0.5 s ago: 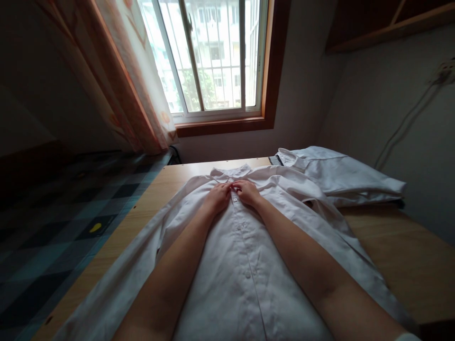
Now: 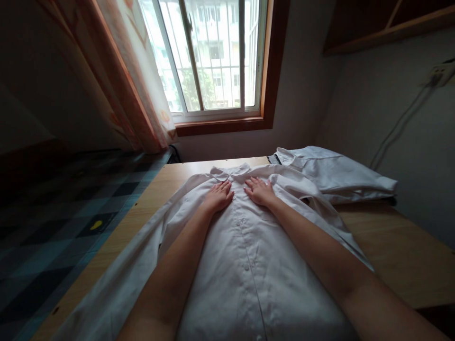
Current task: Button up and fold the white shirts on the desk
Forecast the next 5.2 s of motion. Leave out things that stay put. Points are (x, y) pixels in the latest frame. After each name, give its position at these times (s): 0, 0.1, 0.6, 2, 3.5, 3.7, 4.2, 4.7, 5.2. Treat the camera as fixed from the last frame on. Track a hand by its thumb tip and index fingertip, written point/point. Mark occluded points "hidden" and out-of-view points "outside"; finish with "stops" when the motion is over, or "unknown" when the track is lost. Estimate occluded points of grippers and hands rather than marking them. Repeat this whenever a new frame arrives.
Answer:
left hand: (233, 192)/(231, 184) (233, 192)/(231, 185) (233, 193)/(232, 185) (233, 192)/(231, 183) (213, 182)/(213, 182) (226, 196)/(228, 196) (230, 206)/(233, 205) (234, 206)/(233, 207) (234, 205)/(232, 207)
right hand: (245, 188)/(246, 181) (250, 186)/(252, 179) (249, 180)/(255, 173) (242, 201)/(244, 190) (239, 193)/(240, 183) (240, 195)/(241, 185) (241, 206)/(239, 205) (241, 207)/(239, 204) (240, 200)/(238, 201)

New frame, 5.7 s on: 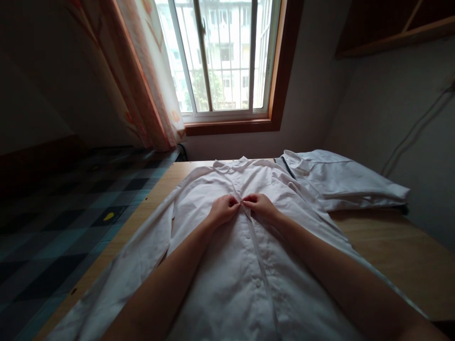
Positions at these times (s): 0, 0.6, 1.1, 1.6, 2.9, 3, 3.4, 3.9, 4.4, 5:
left hand: (239, 205)/(238, 208) (240, 205)/(237, 209) (240, 205)/(239, 209) (237, 200)/(234, 210) (235, 202)/(236, 209) (235, 201)/(235, 208) (239, 204)/(236, 211) (236, 197)/(238, 191) (238, 201)/(238, 191) (235, 194)/(234, 185)
right hand: (243, 204)/(240, 205) (243, 205)/(239, 205) (240, 205)/(240, 206) (239, 205)/(239, 205) (240, 200)/(239, 205) (240, 200)/(240, 206) (240, 200)/(240, 207) (249, 195)/(247, 195) (249, 203)/(253, 191) (252, 193)/(255, 184)

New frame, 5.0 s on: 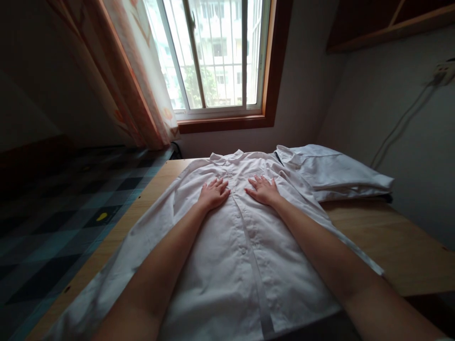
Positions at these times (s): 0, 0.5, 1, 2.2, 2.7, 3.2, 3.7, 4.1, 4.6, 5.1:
white long-sleeved button-up shirt: (242, 220) (241, 219) (241, 220) (239, 215) (235, 205) stops
left hand: (229, 190)/(227, 181) (203, 215)/(207, 203) (219, 186)/(222, 179) (224, 204)/(220, 195) (219, 193)/(217, 185) (229, 207)/(231, 205) (231, 207)/(231, 207) stops
right hand: (245, 189)/(249, 180) (249, 192)/(253, 183) (239, 183)/(236, 178) (254, 198)/(249, 191) (247, 190)/(246, 184) (236, 210)/(239, 204) (240, 208)/(238, 205) (240, 200)/(239, 203) (238, 207)/(235, 207) (237, 207)/(233, 207)

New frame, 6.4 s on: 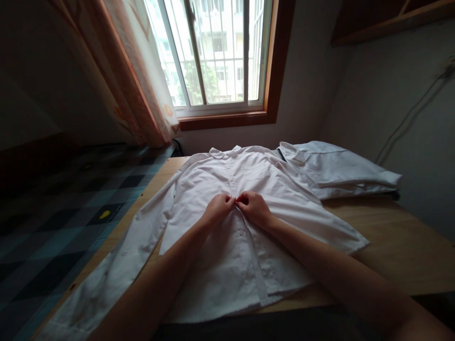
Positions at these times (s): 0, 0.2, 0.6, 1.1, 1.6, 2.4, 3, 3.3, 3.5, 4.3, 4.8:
white long-sleeved button-up shirt: (237, 204) (236, 204) (237, 205) (236, 204) (235, 205) (235, 204) (236, 194) (236, 197) (236, 198) stops
left hand: (235, 200)/(233, 209) (233, 202)/(231, 209) (232, 202)/(232, 208) (233, 203)/(231, 210) (234, 203)/(230, 209) (224, 197)/(222, 192) (222, 188)/(222, 181) (220, 198)/(219, 190) (217, 202)/(218, 194) (199, 215)/(199, 203) (237, 221)/(236, 225)
right hand: (237, 202)/(236, 204) (237, 203)/(236, 204) (237, 205)/(237, 206) (237, 206)/(237, 206) (236, 201)/(238, 205) (245, 187)/(246, 192) (254, 186)/(256, 176) (263, 188)/(262, 181) (268, 190)/(268, 185) (269, 197)/(268, 187) (247, 224)/(249, 223)

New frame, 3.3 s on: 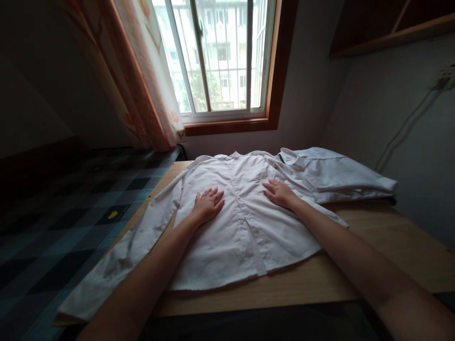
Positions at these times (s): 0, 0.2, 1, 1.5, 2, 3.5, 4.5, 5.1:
left hand: (223, 200)/(222, 193) (220, 204)/(221, 196) (203, 216)/(203, 205) (239, 222)/(238, 226) (243, 228)/(240, 228) (249, 228)/(241, 231) (247, 229)/(242, 235) (244, 226)/(240, 231)
right hand: (264, 191)/(263, 184) (269, 194)/(269, 188) (270, 200)/(269, 191) (249, 225)/(251, 224) (253, 231)/(250, 227) (250, 229)/(244, 228) (245, 227)/(243, 229) (246, 229)/(243, 232)

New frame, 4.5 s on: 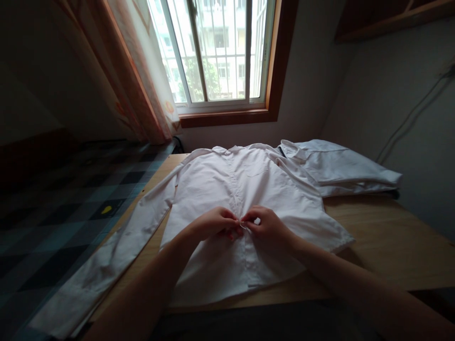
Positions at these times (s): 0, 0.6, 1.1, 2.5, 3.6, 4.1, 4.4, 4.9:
left hand: (245, 225)/(240, 232) (242, 222)/(237, 227) (245, 222)/(236, 226) (246, 225)/(238, 230) (246, 221)/(247, 206) (250, 233)/(252, 213) (250, 232)/(251, 212) (253, 252)/(261, 231)
right hand: (244, 223)/(241, 225) (244, 225)/(241, 228) (243, 223)/(243, 227) (242, 216)/(245, 228) (314, 253)/(304, 228) (344, 250)/(330, 245) (357, 250)/(341, 244) (345, 243)/(338, 243)

